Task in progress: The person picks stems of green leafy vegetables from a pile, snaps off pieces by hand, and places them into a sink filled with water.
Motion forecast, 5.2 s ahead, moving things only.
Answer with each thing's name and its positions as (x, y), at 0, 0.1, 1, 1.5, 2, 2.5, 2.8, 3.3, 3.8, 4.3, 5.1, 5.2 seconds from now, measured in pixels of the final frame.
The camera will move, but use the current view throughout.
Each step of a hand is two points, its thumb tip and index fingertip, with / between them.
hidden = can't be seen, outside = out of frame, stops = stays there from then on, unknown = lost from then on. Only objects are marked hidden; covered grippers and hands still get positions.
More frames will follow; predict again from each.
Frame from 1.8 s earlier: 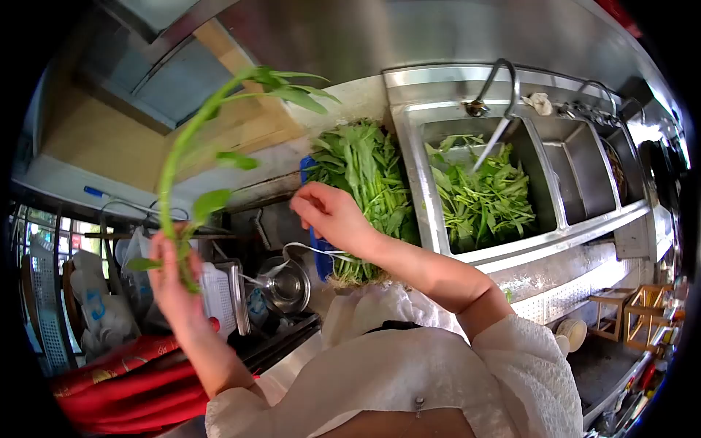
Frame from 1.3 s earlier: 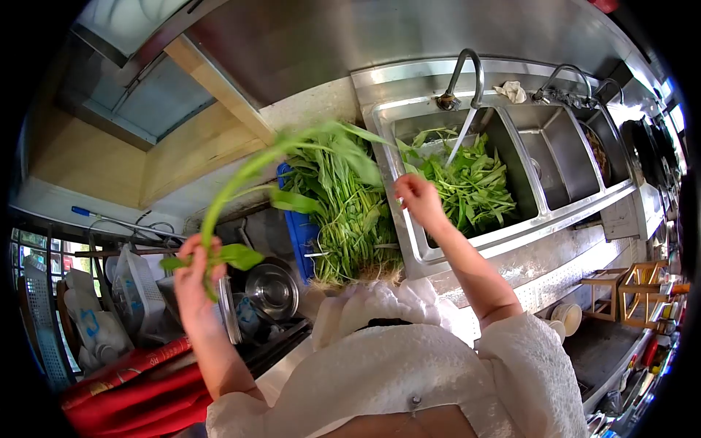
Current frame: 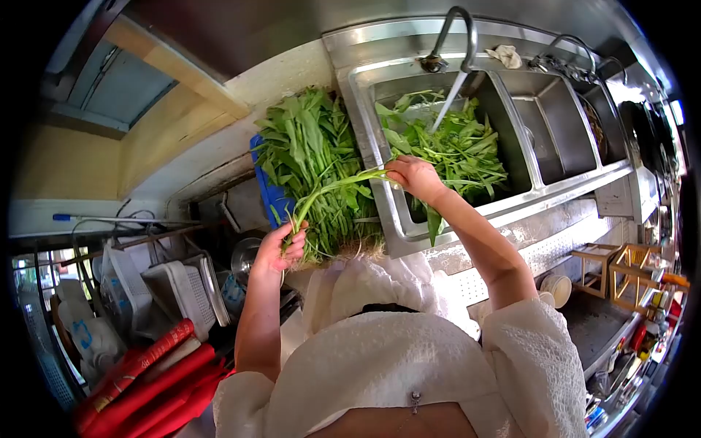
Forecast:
leafy green vegetable stem: (340, 184) (347, 183) (381, 178) (385, 178) (369, 183) (349, 190) (322, 196) (260, 267) (274, 255) (281, 229) (286, 191) (273, 210)
left hand: (290, 222)/(304, 226) (296, 219)/(309, 223) (338, 200)/(349, 211) (358, 191)/(363, 201) (366, 191)/(364, 181) (339, 186)/(354, 186) (327, 200)/(330, 192) (266, 261)/(270, 272) (281, 252)/(285, 261) (290, 227)/(295, 229) (297, 187)/(300, 190) (289, 205)/(288, 207)
right hand: (390, 174)/(389, 168) (396, 170)/(396, 166) (447, 125)/(443, 114) (441, 118)/(433, 131) (383, 166)/(385, 167) (490, 99)/(479, 101) (491, 97)/(487, 94) (324, 202)/(331, 204) (310, 205)/(322, 198) (321, 174)/(329, 175) (419, 110)/(424, 101) (438, 110)/(449, 92)

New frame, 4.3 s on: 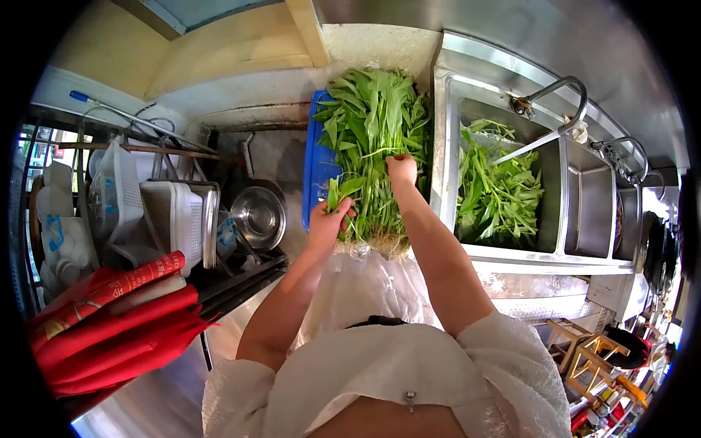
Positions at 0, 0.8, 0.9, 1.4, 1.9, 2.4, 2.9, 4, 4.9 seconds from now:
leafy green vegetable stem: (338, 197) (365, 161) (340, 174) (321, 224) (346, 210) (358, 205) (360, 207) (351, 212) (330, 187)
left hand: (350, 199)/(353, 202) (380, 162)/(379, 166) (360, 176)/(355, 177) (337, 223)/(331, 231) (356, 214)/(352, 220) (371, 207)/(366, 215) (373, 209)/(369, 215) (364, 214)/(362, 223) (341, 187)/(337, 185)
right hand: (384, 157)/(390, 161) (509, 145)/(515, 140) (524, 154)/(539, 144) (465, 190)/(466, 184) (496, 161)/(489, 163) (503, 153)/(500, 153) (488, 163)/(486, 164) (464, 184)/(481, 181) (422, 154)/(421, 150)

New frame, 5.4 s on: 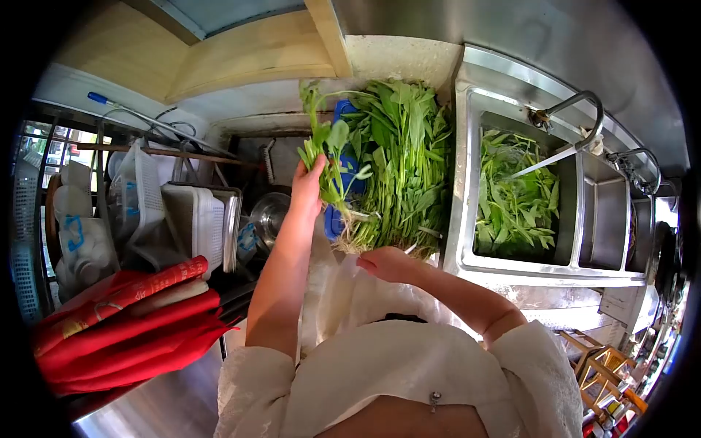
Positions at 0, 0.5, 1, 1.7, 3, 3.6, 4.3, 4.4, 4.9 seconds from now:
bunch of leafy green stems: (326, 159) (400, 155) (417, 189) (431, 182) (463, 218) (462, 218) (469, 219) (470, 216) (355, 230)
left hand: (321, 157)/(322, 153) (374, 174)/(378, 172) (363, 227)/(366, 235) (352, 225)/(354, 221) (415, 236)/(416, 233) (440, 226)/(435, 227) (461, 213)/(461, 220) (467, 210)/(467, 218) (355, 233)/(366, 227)
right hand: (360, 263)/(367, 264) (401, 222)/(392, 209) (377, 241)/(376, 234) (489, 177)/(490, 167) (503, 216)/(508, 209) (530, 182)/(529, 174) (488, 219)/(489, 215) (488, 211)/(493, 209) (491, 167)/(491, 161)

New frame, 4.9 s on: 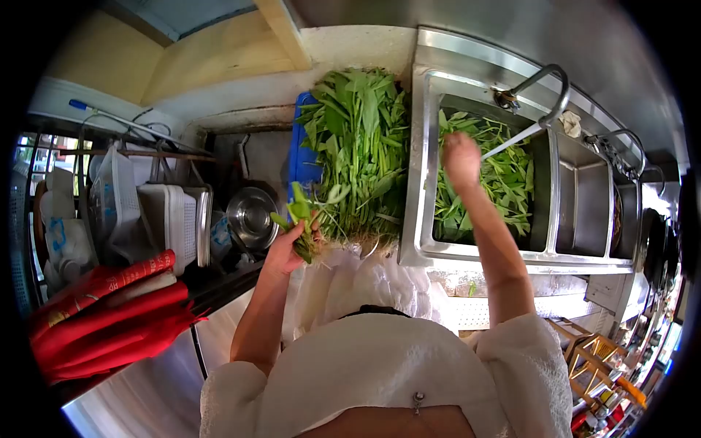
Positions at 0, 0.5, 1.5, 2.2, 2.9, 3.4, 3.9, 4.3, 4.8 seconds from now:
bunch of leafy green stems: (301, 217) (281, 219) hidden hidden hidden hidden hidden hidden hidden
bunch of leafy green stems: hidden (353, 166) (355, 132) (438, 152) (431, 187) (431, 183) (390, 176) (387, 184) (391, 191)
left hand: (301, 220)/(313, 214) (297, 221)/(295, 217) (324, 197)/(328, 200) (387, 202)/(383, 201) (366, 213)/(360, 201) (368, 207)/(361, 199) (321, 216)/(317, 220) (318, 216)/(313, 221) (337, 221)/(332, 225)
right hand: (448, 149)/(449, 143) (348, 150)/(356, 146) (389, 111)/(400, 102) (440, 175)/(436, 177) (388, 210)/(386, 201) (379, 196)/(383, 188) (509, 180)/(510, 177) (450, 170)/(448, 159) (487, 169)/(489, 155)

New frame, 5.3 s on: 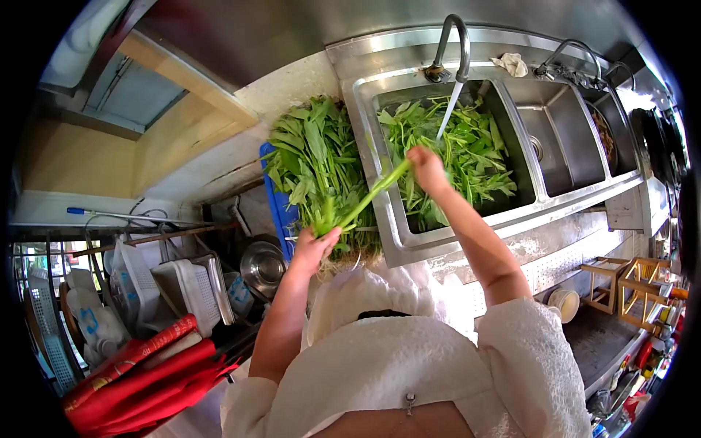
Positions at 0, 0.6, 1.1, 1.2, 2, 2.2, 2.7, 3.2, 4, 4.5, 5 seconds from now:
bunch of leafy green stems: (361, 205) (358, 211) (358, 212) (356, 212) (416, 223) (468, 266) (509, 380) hidden hidden hidden hidden
bunch of leafy green stems: hidden hidden hidden hidden hidden hidden hidden hidden (329, 200) (279, 193) (289, 158)
left hand: (339, 230)/(334, 238) (352, 221)/(348, 226) (360, 223)/(356, 227) (359, 221)/(355, 220) (411, 243)/(409, 226) (446, 289)/(459, 268) (508, 399)/(525, 391) (441, 322)/(445, 311) (341, 237)/(332, 238) (264, 234)/(273, 236) (233, 264)/(243, 272)
right hand: (411, 156)/(407, 157) (392, 190)/(397, 185) (449, 124)/(451, 126) (405, 169)/(401, 164) (404, 226)/(412, 215) (464, 261)/(467, 257) (519, 380)/(517, 376) (519, 397)/(512, 401) (381, 221)/(380, 217) (334, 211)/(333, 207) (405, 124)/(403, 110)

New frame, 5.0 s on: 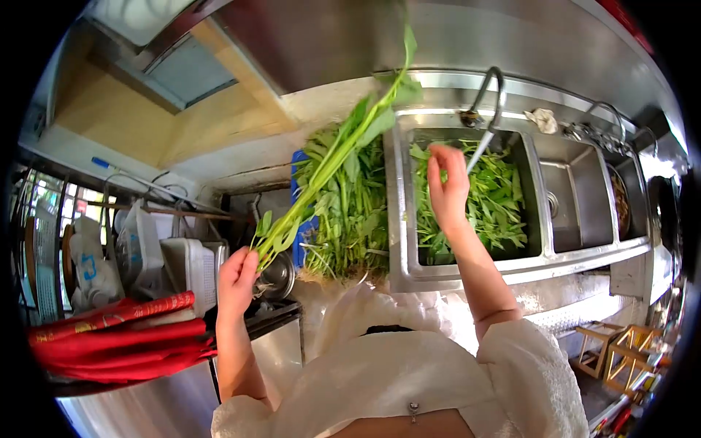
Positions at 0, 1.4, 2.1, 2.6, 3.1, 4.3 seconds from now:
bunch of leafy green stems: (326, 170) (426, 211) (422, 203) (408, 201) (403, 214) (413, 194)
left hand: (254, 252)/(260, 262) (391, 227)/(378, 234) (403, 213)/(396, 222) (380, 209)/(388, 225) (382, 221)/(388, 235) (391, 216)/(386, 212)
right hand: (434, 162)/(435, 149) (470, 185)/(464, 186) (455, 172)/(446, 181) (456, 175)/(456, 174) (479, 165)/(471, 170) (450, 202)/(451, 199)

